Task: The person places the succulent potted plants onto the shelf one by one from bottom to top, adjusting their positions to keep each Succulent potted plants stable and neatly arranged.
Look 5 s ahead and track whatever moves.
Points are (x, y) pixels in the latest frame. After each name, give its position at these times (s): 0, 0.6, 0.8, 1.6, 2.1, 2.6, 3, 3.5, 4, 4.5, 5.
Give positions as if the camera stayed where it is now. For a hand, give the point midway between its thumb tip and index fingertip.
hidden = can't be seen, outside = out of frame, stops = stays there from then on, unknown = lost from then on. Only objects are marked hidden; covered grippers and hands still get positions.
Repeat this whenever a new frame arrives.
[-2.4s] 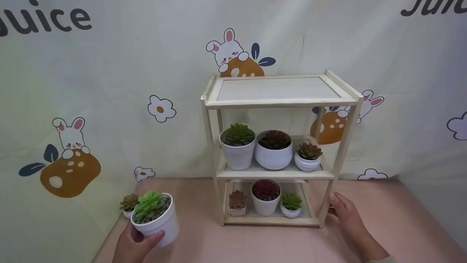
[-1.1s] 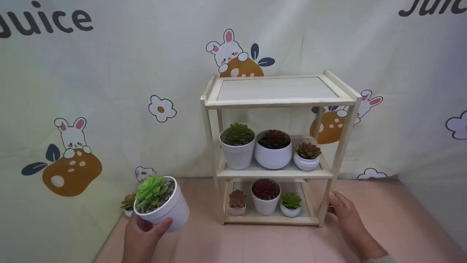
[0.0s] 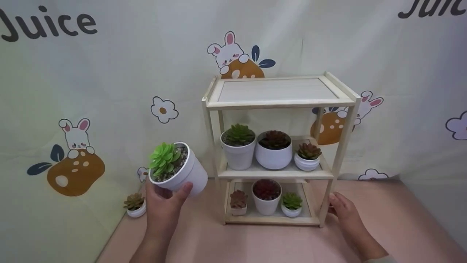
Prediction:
bright green succulent in tall white pot: (177, 169) (182, 146) (181, 137) (194, 103) (204, 94) (223, 82) (231, 77) (234, 74) (236, 73) stops
left hand: (175, 172) (179, 150) (178, 143) (192, 110) (205, 103) (221, 90) (227, 83) (232, 80) (233, 80) (231, 81) (227, 82)

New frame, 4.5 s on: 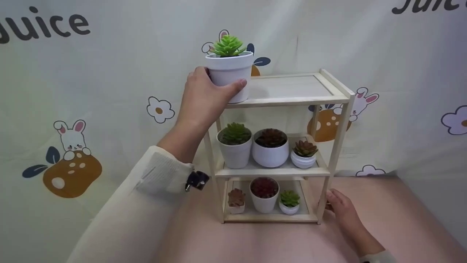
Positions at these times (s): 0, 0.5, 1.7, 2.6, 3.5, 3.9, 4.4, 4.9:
left hand: (225, 80) (221, 81) (217, 92) (205, 157) (188, 173) (165, 172) (131, 184) (126, 201)

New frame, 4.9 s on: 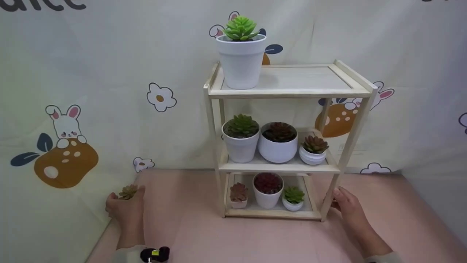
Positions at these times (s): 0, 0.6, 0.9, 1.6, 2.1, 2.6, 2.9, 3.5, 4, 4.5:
yellowish succulent in small white pot: (128, 194) (131, 196) (131, 196) (132, 197) (130, 196) (133, 193) (135, 191) (141, 187) (145, 183) (151, 178)
left hand: (124, 192) (127, 197) (132, 197) (132, 200) (129, 200) (133, 194) (136, 191) (143, 186) (145, 185) (150, 180)

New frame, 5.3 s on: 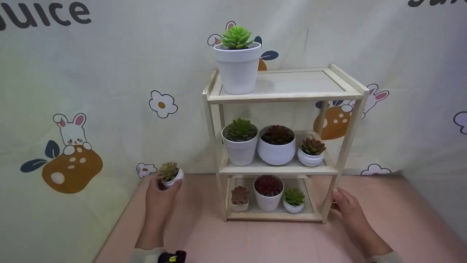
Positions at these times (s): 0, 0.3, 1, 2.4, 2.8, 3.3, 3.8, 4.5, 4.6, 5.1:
yellowish succulent in small white pot: (171, 175) (172, 174) (179, 170) (195, 169) (201, 170) (207, 172) (214, 174) (229, 178) (232, 177) (247, 159)
left hand: (169, 179) (172, 177) (178, 174) (195, 173) (201, 175) (205, 176) (212, 178) (229, 181) (232, 180) (245, 164)

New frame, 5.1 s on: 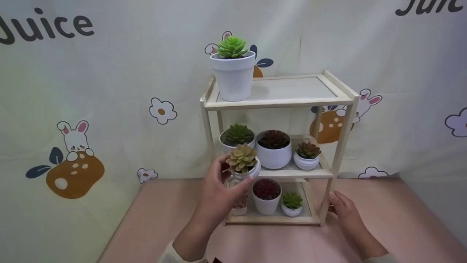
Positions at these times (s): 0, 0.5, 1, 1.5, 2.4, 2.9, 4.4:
yellowish succulent in small white pot: (244, 163) (256, 144) (264, 121) (274, 101) (290, 83) (291, 78) (293, 78)
left hand: (242, 168) (254, 150) (261, 128) (270, 109) (285, 90) (286, 83) (287, 84)

